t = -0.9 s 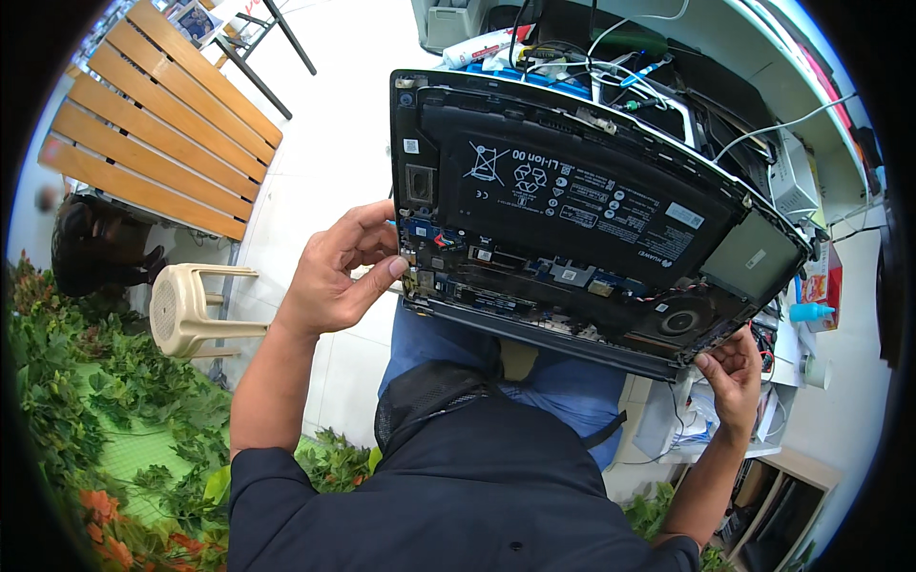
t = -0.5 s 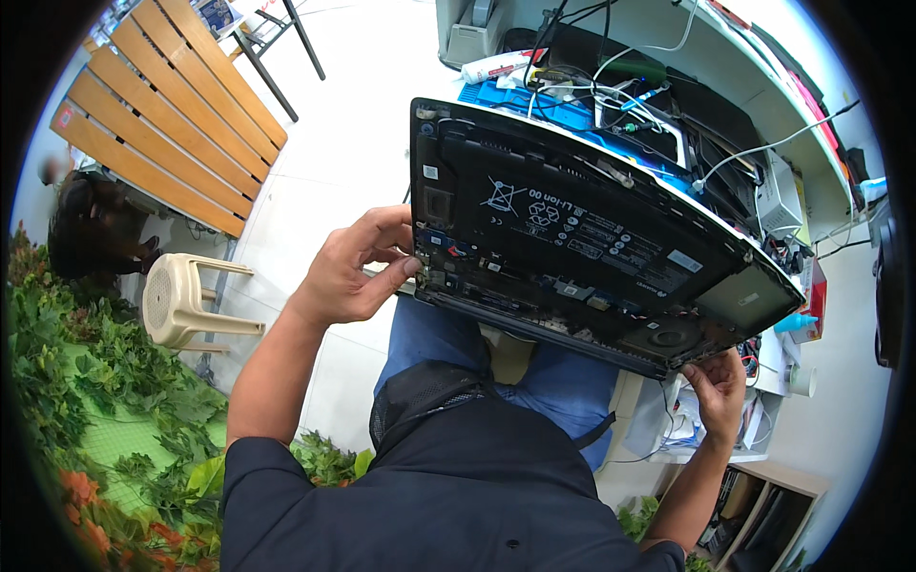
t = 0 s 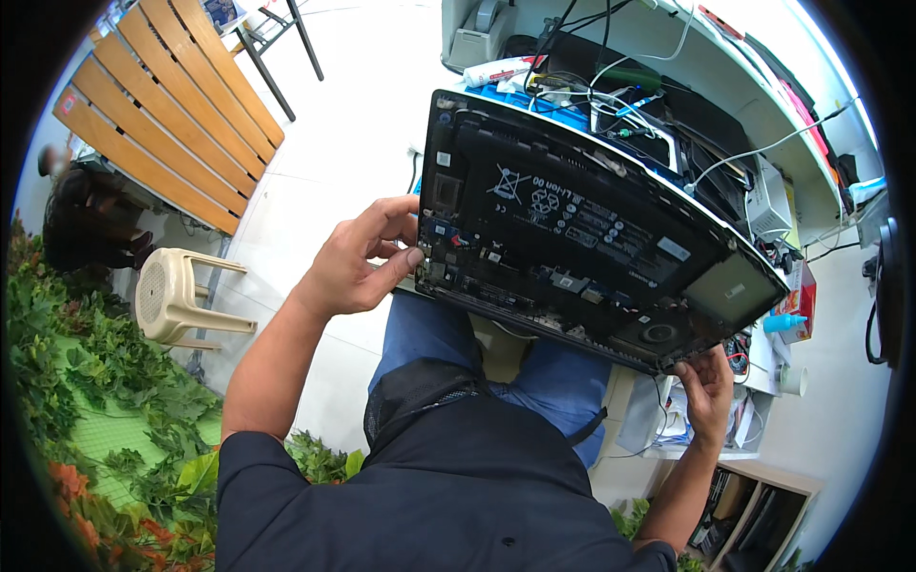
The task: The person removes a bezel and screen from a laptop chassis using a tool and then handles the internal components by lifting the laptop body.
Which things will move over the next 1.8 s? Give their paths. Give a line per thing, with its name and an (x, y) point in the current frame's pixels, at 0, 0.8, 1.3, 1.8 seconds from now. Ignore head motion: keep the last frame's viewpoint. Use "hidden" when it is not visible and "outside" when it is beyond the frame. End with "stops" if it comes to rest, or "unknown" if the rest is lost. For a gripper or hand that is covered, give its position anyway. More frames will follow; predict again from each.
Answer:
black laptop with exposed battery and internals: (577, 250) (582, 231) (583, 244) (575, 243)

